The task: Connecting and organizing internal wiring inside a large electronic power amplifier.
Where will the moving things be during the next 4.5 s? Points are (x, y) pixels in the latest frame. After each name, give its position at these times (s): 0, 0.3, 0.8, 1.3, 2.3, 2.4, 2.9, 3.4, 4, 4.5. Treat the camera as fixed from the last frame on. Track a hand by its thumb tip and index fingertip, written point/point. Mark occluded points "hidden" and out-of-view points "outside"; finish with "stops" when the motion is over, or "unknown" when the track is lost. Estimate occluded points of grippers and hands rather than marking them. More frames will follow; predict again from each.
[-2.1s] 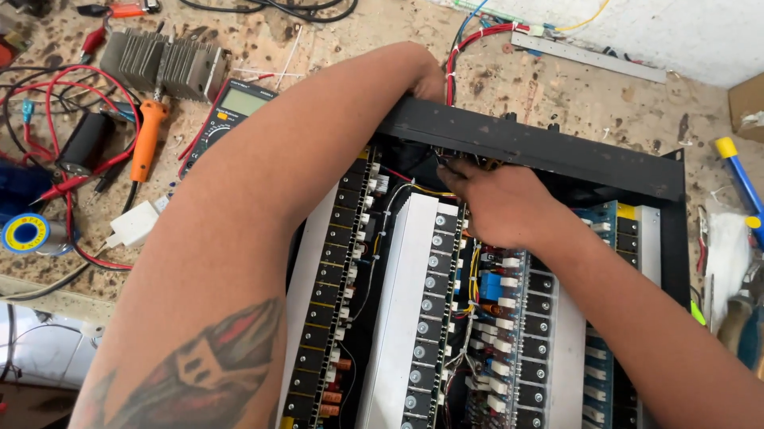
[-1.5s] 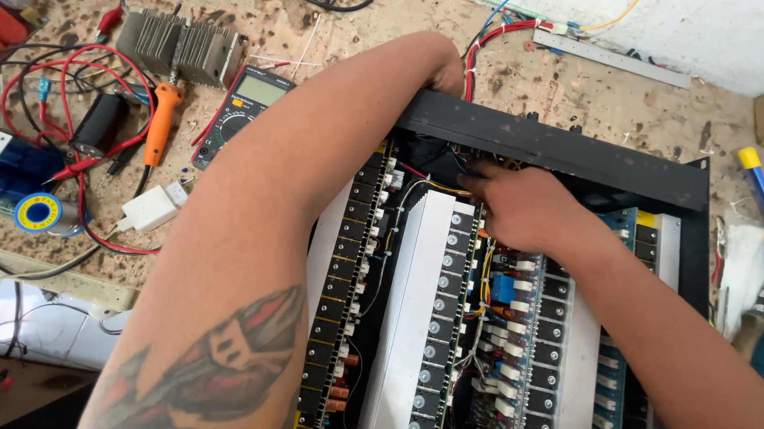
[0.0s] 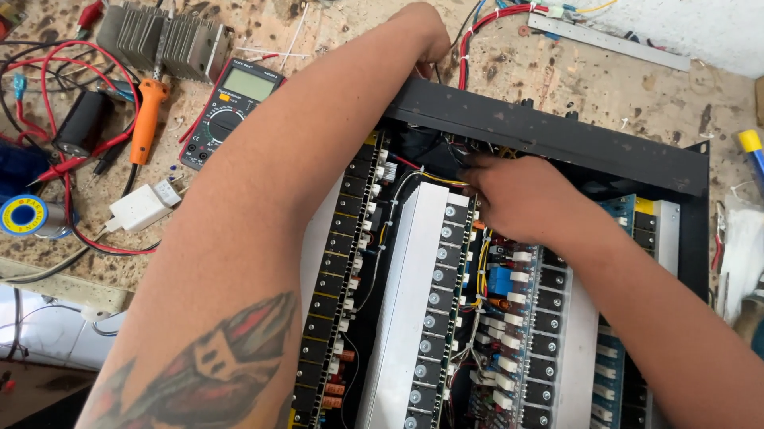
thin black wire: (454, 42) (453, 47) (470, 46) (479, 48) (508, 66) (508, 66) (510, 68) (503, 73) stops
left hand: (435, 56)/(426, 76) (429, 46)/(429, 52) (450, 96)/(427, 91) (465, 81)/(442, 93) (476, 182)/(440, 193) (478, 178)/(441, 186) (454, 179)/(441, 174) (463, 182)/(448, 188) (460, 181)/(448, 185) (456, 176)/(443, 183)
right hand: (484, 203)/(461, 176) (513, 188)/(482, 177) (560, 175)/(531, 190) (576, 165)/(544, 185) (574, 158)/(544, 175) (573, 158)/(545, 176) (567, 149)/(545, 172) (581, 148)/(554, 173) (619, 116)/(580, 128) (595, 134)/(561, 148)

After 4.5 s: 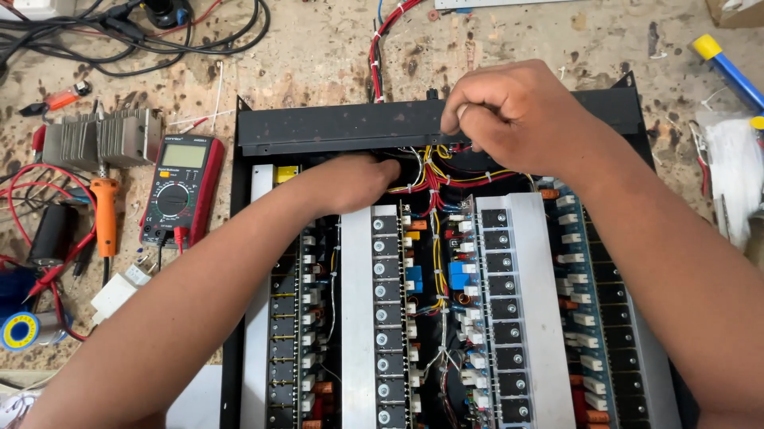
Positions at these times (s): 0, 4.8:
left hand: (383, 182)/(374, 191) outside
right hand: (470, 110)/(448, 132) outside

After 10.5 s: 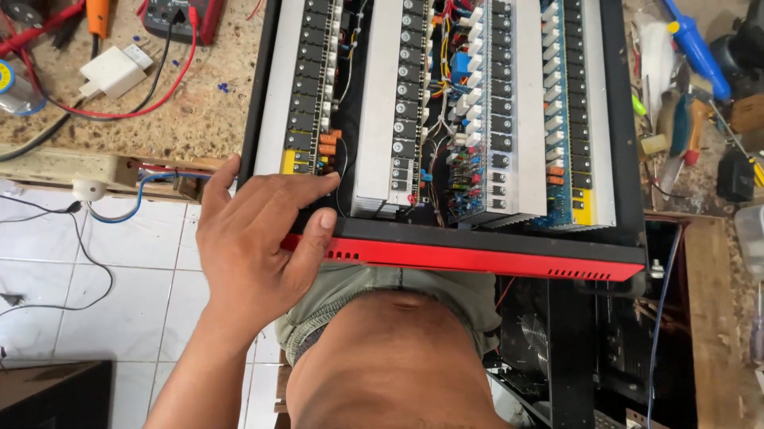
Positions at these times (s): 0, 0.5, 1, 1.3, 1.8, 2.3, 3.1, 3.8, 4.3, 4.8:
smartphone in gold case: hidden hidden outside (729, 183) (668, 173) (664, 170) (656, 181) (662, 187) (665, 186) (665, 179)
left hand: (325, 204)/(332, 184) (332, 204)/(337, 188) (468, 238)/(464, 183) (608, 272)/(621, 192) (580, 267)/(583, 230) (572, 250)/(590, 202) (572, 254)/(592, 208) (586, 262)/(597, 212) (587, 265)/(596, 214) (576, 262)/(592, 211)

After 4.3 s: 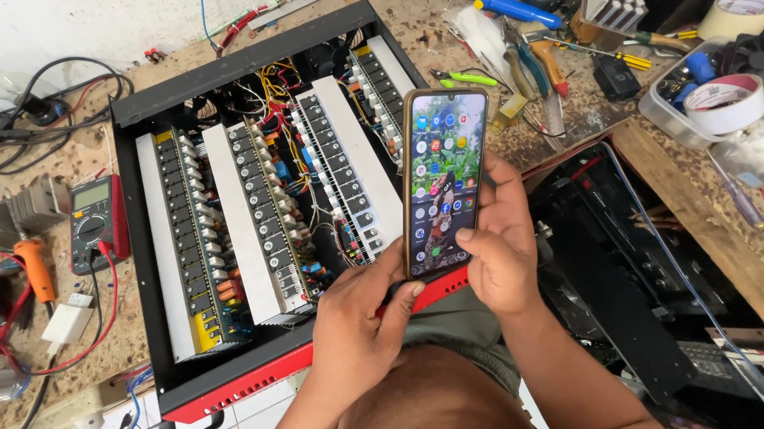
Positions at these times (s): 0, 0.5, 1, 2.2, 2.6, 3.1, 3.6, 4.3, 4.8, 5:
right hand: (462, 229)/(476, 155) (441, 249)/(467, 149) (442, 251)/(467, 149) (441, 251)/(467, 151) (441, 251)/(467, 150) (442, 250)/(468, 151) (460, 224)/(472, 156) (472, 214)/(475, 162) (479, 212)/(481, 159) (482, 209)/(484, 154)

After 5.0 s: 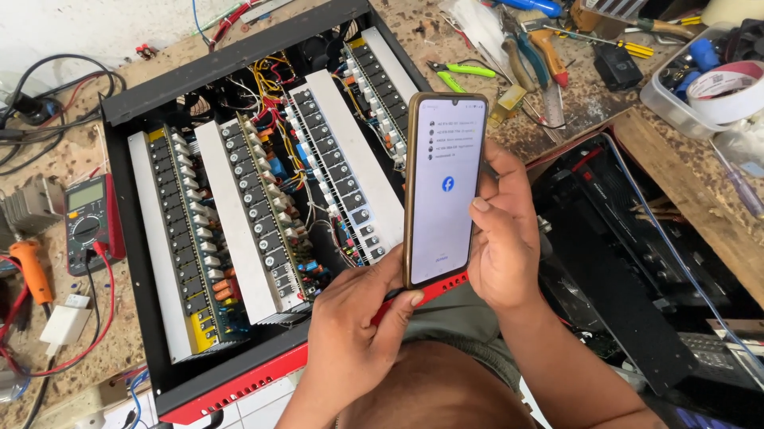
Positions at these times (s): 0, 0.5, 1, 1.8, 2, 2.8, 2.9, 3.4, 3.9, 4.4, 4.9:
smartphone in gold case: (444, 189) (444, 190) (443, 190) (444, 192) (442, 196) (443, 199) (443, 199) (449, 213) (457, 221) (452, 210) (446, 201)
left hand: (415, 292)/(409, 243) (416, 293)/(408, 244) (414, 292)/(406, 244) (410, 293)/(406, 243) (409, 297)/(404, 245) (407, 296)/(408, 250) (405, 296)/(406, 248) (407, 307)/(407, 268) (417, 316)/(420, 275) (410, 304)/(414, 263) (406, 298)/(405, 252)
right hand: (480, 203)/(482, 146) (480, 202)/(480, 148) (475, 205)/(481, 148) (486, 197)/(481, 150) (495, 187)/(482, 154) (492, 183)/(491, 147) (490, 186)/(492, 149) (496, 178)/(496, 159) (498, 171)/(498, 167) (506, 174)/(497, 159) (498, 180)/(494, 147)

